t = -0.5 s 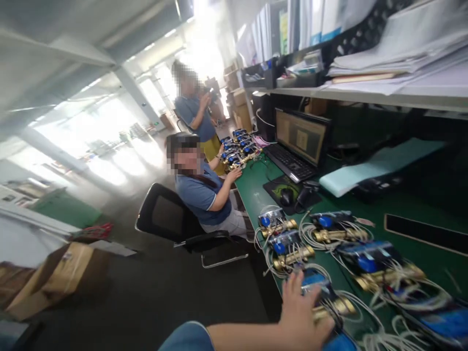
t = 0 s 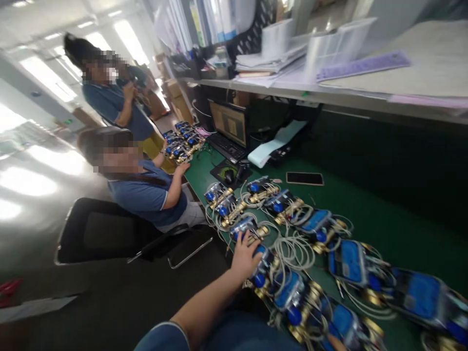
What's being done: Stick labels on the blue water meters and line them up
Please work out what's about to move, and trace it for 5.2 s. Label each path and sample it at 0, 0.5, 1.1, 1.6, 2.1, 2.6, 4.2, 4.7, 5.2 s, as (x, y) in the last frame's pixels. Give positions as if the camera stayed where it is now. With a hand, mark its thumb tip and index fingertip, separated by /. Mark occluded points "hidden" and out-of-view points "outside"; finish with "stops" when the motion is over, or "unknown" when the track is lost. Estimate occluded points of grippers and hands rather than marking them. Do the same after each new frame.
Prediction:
blue water meter with brass fitting: (259, 188) (261, 184) (255, 179) stops
blue water meter with brass fitting: (284, 205) (284, 205) (284, 205) (276, 198) (273, 194) stops
blue water meter with brass fitting: (320, 227) (320, 227) (320, 227) (320, 227) (301, 220) stops
blue water meter with brass fitting: (352, 265) (352, 265) (355, 260) (354, 256) (352, 254) (351, 256) (335, 241) stops
left hand: (263, 256)/(261, 242) (257, 195)/(255, 185) (258, 187)/(251, 176) (275, 200)/(281, 189) (271, 198)/(278, 187) (303, 235)/(311, 221) (320, 328)/(327, 315) (339, 335)/(345, 322) (354, 347)/(363, 340)

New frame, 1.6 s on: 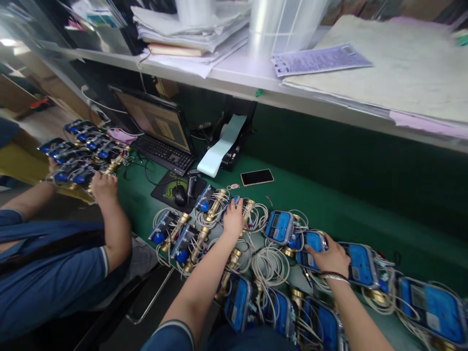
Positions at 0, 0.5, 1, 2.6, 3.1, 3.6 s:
blue water meter with brass fitting: (282, 229) (268, 229) stops
blue water meter with brass fitting: (314, 250) (315, 251) (311, 248) (299, 241) stops
blue water meter with brass fitting: hidden hidden outside outside outside (464, 328)
left hand: (238, 215)/(241, 199) (234, 215)/(238, 199) (276, 249)/(278, 230) outside/(319, 332) outside/(331, 329) outside/(347, 338)
right hand: (310, 242)/(324, 235) (262, 233)/(279, 221) (319, 251)/(329, 248) unknown

